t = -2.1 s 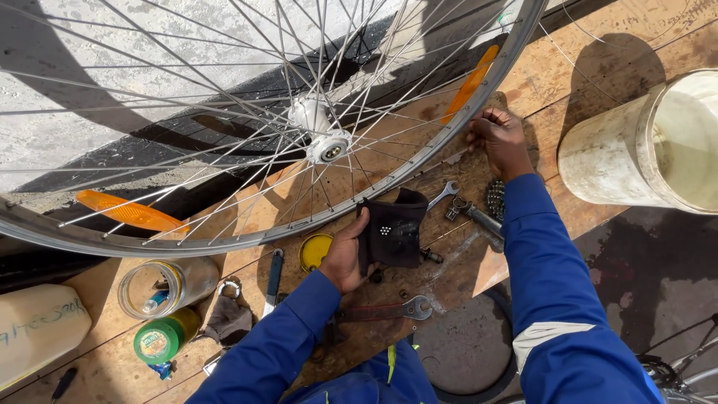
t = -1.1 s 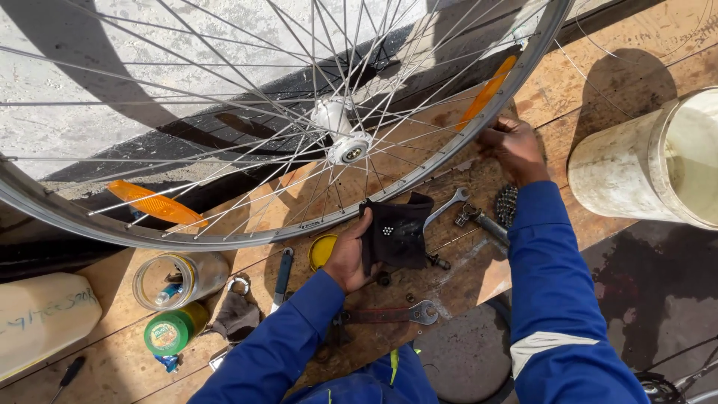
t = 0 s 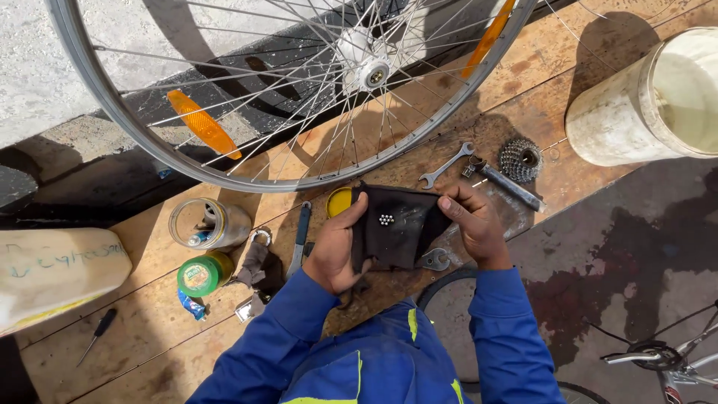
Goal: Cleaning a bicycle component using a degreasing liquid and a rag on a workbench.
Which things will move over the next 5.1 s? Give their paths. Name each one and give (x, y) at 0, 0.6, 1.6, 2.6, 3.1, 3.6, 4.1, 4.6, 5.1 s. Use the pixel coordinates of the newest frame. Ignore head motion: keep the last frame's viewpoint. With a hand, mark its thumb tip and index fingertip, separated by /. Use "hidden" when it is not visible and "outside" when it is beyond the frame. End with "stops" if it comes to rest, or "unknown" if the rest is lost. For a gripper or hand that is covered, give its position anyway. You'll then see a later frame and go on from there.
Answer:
black rag: (396, 228) (407, 243) (393, 240) (398, 247) (398, 243) (399, 247) (403, 242) (404, 248) (410, 240)
cluster of small steel ball bearings: (386, 220) (381, 223) (408, 237) (399, 240) (409, 236) hidden hidden hidden (407, 229)
left hand: (366, 193)/(393, 196) (365, 201)/(387, 206) (369, 208)/(376, 216) (360, 210)/(371, 216) (363, 207)/(384, 216) (383, 219)/(399, 227) (371, 214)/(380, 214) (382, 210)/(404, 214) (391, 215)/(402, 202)
right hand: (443, 193)/(441, 208) (444, 249)/(432, 232) (416, 237)/(407, 244) (426, 259)/(415, 248) (420, 246)/(412, 230) (418, 235)/(408, 230) (434, 229)/(420, 218) (436, 233)/(427, 213) (445, 230)/(437, 214)

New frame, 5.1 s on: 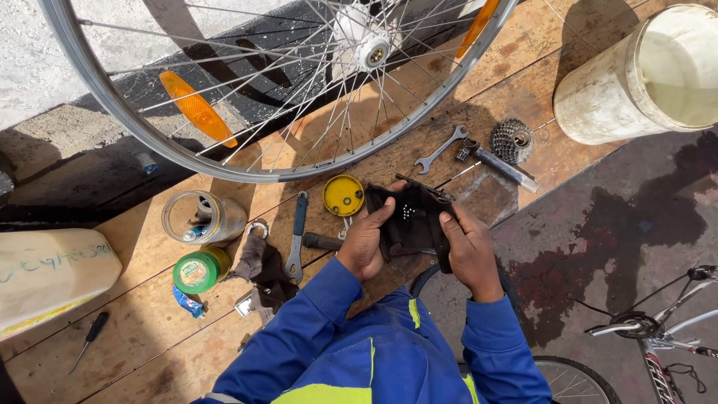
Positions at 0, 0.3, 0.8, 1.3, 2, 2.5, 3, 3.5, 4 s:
black rag: (412, 222) (409, 218) (398, 213) (417, 222) (418, 230) stops
cluster of small steel ball bearings: (408, 211) (403, 214) (407, 211) (410, 209) (413, 226) stops
left hand: (393, 197)/(402, 185) (390, 197)/(404, 199) (388, 190)/(409, 193) (383, 200)/(395, 203) (393, 205)/(382, 198) (394, 219)/(391, 193) (411, 225)/(410, 212) (410, 227)/(407, 213) (408, 226)/(404, 214)
right hand: (447, 210)/(437, 195) (444, 208)/(433, 189) (402, 229)/(401, 204) (458, 223)/(453, 209) (453, 222)/(454, 217) (443, 227)/(455, 216) (448, 227)/(464, 215) (450, 226)/(465, 216) (460, 230)/(475, 220)

